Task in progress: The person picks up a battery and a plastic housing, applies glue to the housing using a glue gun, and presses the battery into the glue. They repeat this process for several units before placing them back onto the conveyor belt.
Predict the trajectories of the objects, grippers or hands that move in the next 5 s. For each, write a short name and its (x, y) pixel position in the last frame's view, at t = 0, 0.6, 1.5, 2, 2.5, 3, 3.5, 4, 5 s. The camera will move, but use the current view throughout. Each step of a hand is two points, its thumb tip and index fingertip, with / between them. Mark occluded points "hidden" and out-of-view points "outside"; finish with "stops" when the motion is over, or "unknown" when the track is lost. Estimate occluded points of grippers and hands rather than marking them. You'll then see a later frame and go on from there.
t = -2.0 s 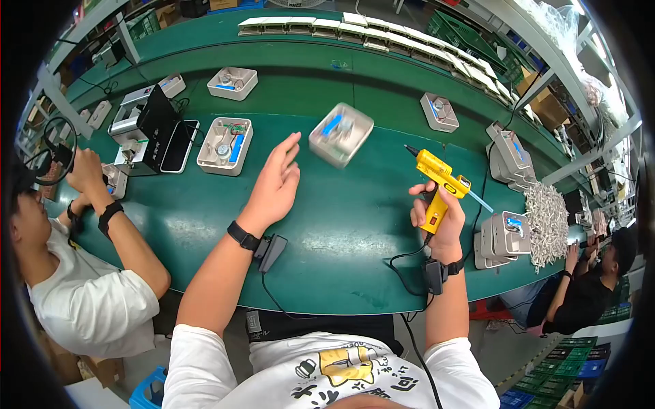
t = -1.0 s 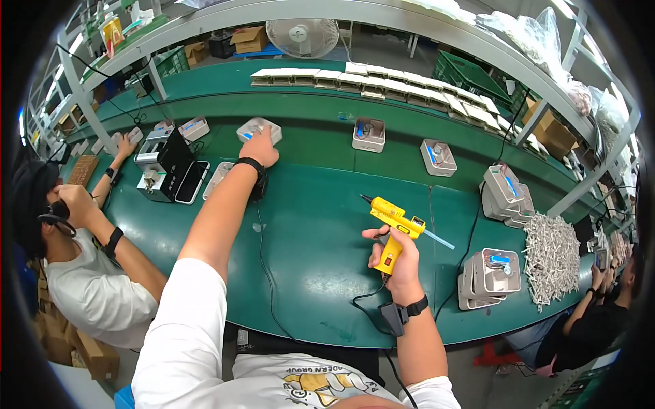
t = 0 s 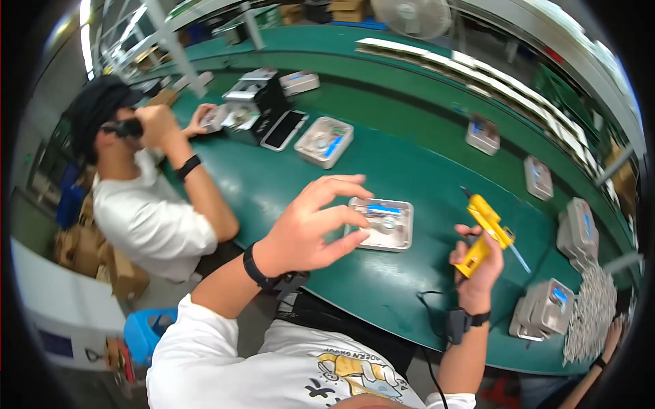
yellow hot glue gun: (488, 229) (489, 220) (489, 224) (490, 225) (469, 230) (423, 224) (446, 236) (451, 253) (453, 251)
blue cylindrical battery: (384, 210) (381, 207) (381, 207) (387, 211) (396, 174) (401, 170) (408, 189) (400, 208) (400, 223)
left hand: (362, 237)/(361, 224) (227, 379)/(181, 361) (387, 195)/(383, 193) (378, 220)/(372, 215) (396, 189)/(390, 184) (399, 182)/(395, 177) (400, 190)/(400, 188) (405, 205)/(399, 201) (395, 221)/(392, 216)
right hand: (490, 232)/(476, 230) (493, 223)/(480, 221) (492, 230)/(479, 229) (493, 231)/(480, 231) (469, 239)/(455, 237) (409, 235)/(406, 239) (433, 238)/(429, 239) (435, 258)/(434, 265) (435, 260)/(432, 261)

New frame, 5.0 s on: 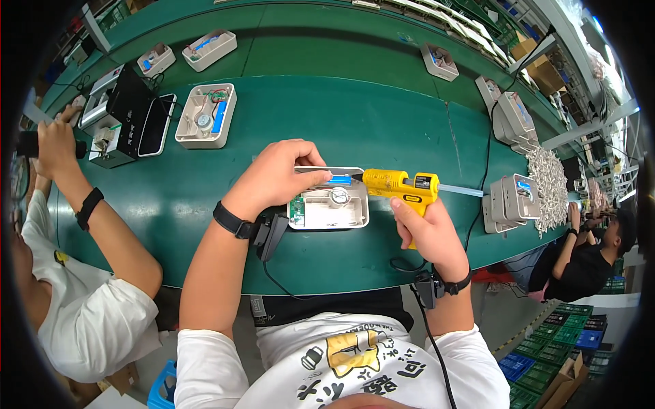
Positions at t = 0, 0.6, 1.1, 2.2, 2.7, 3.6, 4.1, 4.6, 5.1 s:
yellow hot glue gun: (405, 188) (405, 198) (365, 192) (399, 166) (411, 157) (419, 148) (422, 145) (417, 143) (414, 149)
white plastic housing with electronics: (327, 198) (324, 198) (325, 200) (324, 201) (319, 189) (393, 60) stops
blue cylindrical battery: (336, 180) (332, 182) (320, 184) (327, 182) (320, 173) (385, 51) stops
left hand: (326, 178)/(320, 173) (316, 179)/(323, 174) (304, 191)/(326, 170) (311, 182)/(323, 176) (296, 166)/(297, 165) (300, 149)/(296, 153) (312, 141)/(301, 145) (270, 110)/(261, 142) (309, 106)/(299, 115)
right hand: (391, 205)/(386, 205) (393, 213)/(387, 210) (355, 209)/(351, 209) (403, 171)/(394, 185) (415, 168)/(401, 179) (426, 155)/(409, 160) (432, 152)/(416, 155) (429, 150)/(414, 151) (426, 153)/(411, 155)

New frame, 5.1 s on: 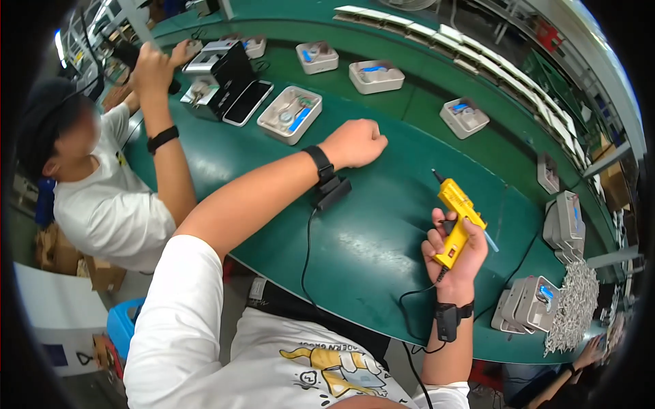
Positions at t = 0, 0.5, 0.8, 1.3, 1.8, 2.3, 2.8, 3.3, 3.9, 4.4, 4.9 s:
yellow hot glue gun: (460, 213) (464, 218) (469, 214) (471, 214) (430, 239) (390, 237) (423, 265) (419, 273) (426, 265) (422, 272) (419, 276)
white plastic housing with electronics: (376, 76) (391, 86) (367, 205) (354, 234) stops
blue cylindrical battery: (374, 70) (390, 78) (379, 191) (361, 221) (367, 174) (362, 167) (366, 205) (367, 219) (363, 223) stops
left hand: (385, 140)/(373, 145) (383, 106)/(380, 94) (345, 228)/(344, 216) (348, 223)/(345, 215) (367, 192)/(365, 185) (363, 183)/(365, 181) (366, 201)/(369, 197) (368, 216)/(366, 208) (357, 216)/(360, 209) (357, 219)/(358, 212) (352, 216)/(359, 214)
right hand: (468, 220)/(454, 217) (468, 223)/(455, 220) (473, 221)/(459, 216) (474, 221)/(461, 216) (427, 245)/(415, 242) (374, 251)/(373, 250) (406, 272)/(406, 266) (402, 282)/(401, 277) (410, 272)/(406, 264) (408, 273)/(404, 279) (398, 278)/(398, 274)

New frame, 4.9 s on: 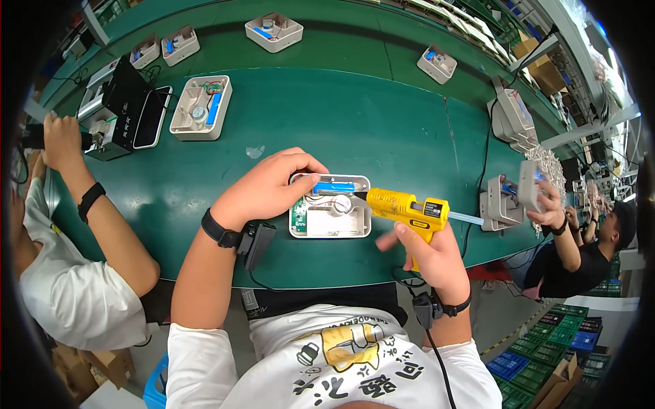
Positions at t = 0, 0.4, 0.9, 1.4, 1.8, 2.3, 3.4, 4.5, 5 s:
yellow hot glue gun: (411, 213) (371, 200) (377, 191) (414, 167) (424, 145) (461, 140) (456, 140) (456, 137) (434, 129)
white plastic housing with electronics: (330, 207) (331, 206) (332, 207) (334, 213) (331, 218) (362, 94) (406, 49) stops
white plastic housing with electronics: (273, 32) (273, 32) (273, 32) (273, 32) (273, 32) (273, 32) (334, 111) (324, 188) (324, 188)
blue cylindrical battery: (334, 188) (326, 189) (325, 188) (337, 195) (335, 200) (353, 83) (391, 43) hidden hidden
blue cylindrical battery: (262, 34) (262, 34) (262, 34) (262, 34) (262, 34) (262, 34) (318, 104) (311, 197) (314, 174)
left hand: (315, 183)/(320, 177) (301, 196)/(328, 176) (306, 193)/(331, 175) (333, 181)/(341, 176) (323, 182)/(329, 176) (333, 84)/(330, 88) (333, 139)/(318, 129) (315, 167)/(312, 166) (328, 174)/(317, 169)
right hand: (394, 223)/(389, 219) (362, 218)/(359, 218) (368, 208)/(360, 198) (415, 182)/(401, 181) (430, 149)/(415, 156) (470, 147)/(454, 140) (464, 143)/(449, 136) (463, 138)/(445, 132) (451, 134)/(431, 132)

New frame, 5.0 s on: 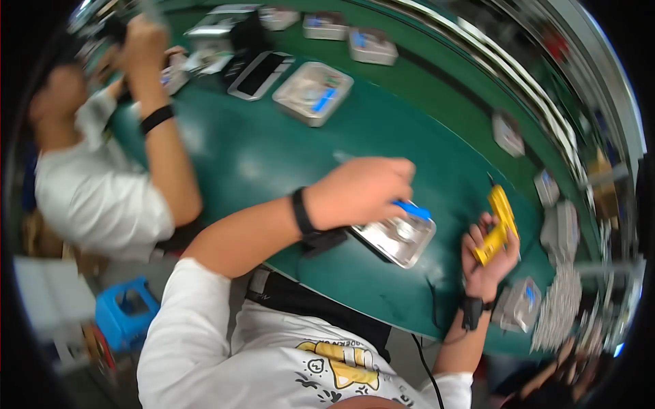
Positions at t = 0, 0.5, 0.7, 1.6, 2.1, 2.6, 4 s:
yellow hot glue gun: (500, 219) (497, 228) (467, 243) (453, 247) (451, 251) (454, 253) (452, 259)
blue cylindrical battery: (412, 210) (423, 160) (420, 160) (419, 178) (417, 199) (405, 203) (407, 205)
left hand: (402, 213)/(396, 204) (414, 173)/(405, 169) (411, 170)/(402, 167) (411, 178)/(408, 172) (407, 191)/(405, 187) (395, 201)/(391, 189) (386, 196)/(400, 198)
right hand: (511, 230)/(497, 221) (500, 239)/(485, 239) (457, 250)/(448, 249) (438, 252)/(437, 247) (434, 253)/(435, 245) (440, 257)/(437, 248) (435, 261)/(430, 256)

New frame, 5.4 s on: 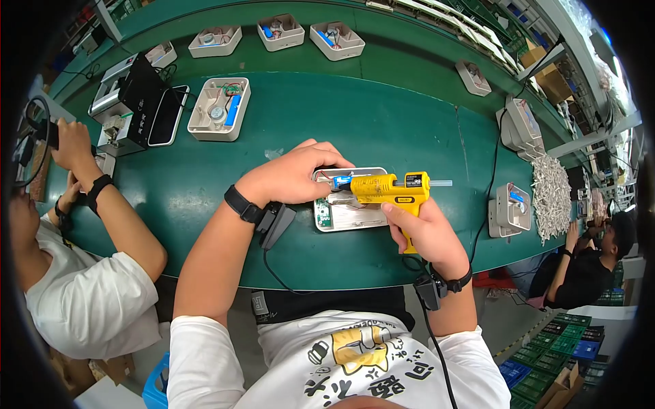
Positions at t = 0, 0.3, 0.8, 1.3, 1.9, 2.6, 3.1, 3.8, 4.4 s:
yellow hot glue gun: (394, 190) (402, 185) (435, 168) (473, 156) (466, 158) (449, 152) (476, 160) (466, 148) (467, 145)
white plastic housing with electronics: (351, 199) (354, 199) (341, 189) (399, 79) (442, 61) stops
white plastic housing with electronics: (337, 40) (337, 40) (337, 40) (337, 40) (337, 40) (336, 45) (383, 51) (263, 207) (251, 177)
white plastic housing with electronics: (280, 32) (280, 32) (280, 32) (280, 32) (344, 23) (330, 35) (360, 26) (194, 211) (180, 198)
blue cylindrical battery: (345, 182) (347, 183) (347, 172) (394, 66) (444, 49) (444, 49) (444, 49) hidden hidden
left hand: (327, 187)/(350, 172) (329, 189)/(351, 172) (314, 159)/(329, 151) (360, 82)/(359, 70) (340, 45)/(320, 29) (334, 45)/(305, 24) (363, 41)/(342, 30) (237, 212)/(220, 168) (227, 173)/(217, 137)
right hand: (386, 205)/(383, 209) (389, 200)/(380, 192) (436, 179)/(419, 180) (478, 162)/(463, 159) (471, 167)/(455, 165) (452, 164)/(434, 160) (476, 169)/(457, 166) (470, 153)/(457, 145) (470, 149)/(458, 143)

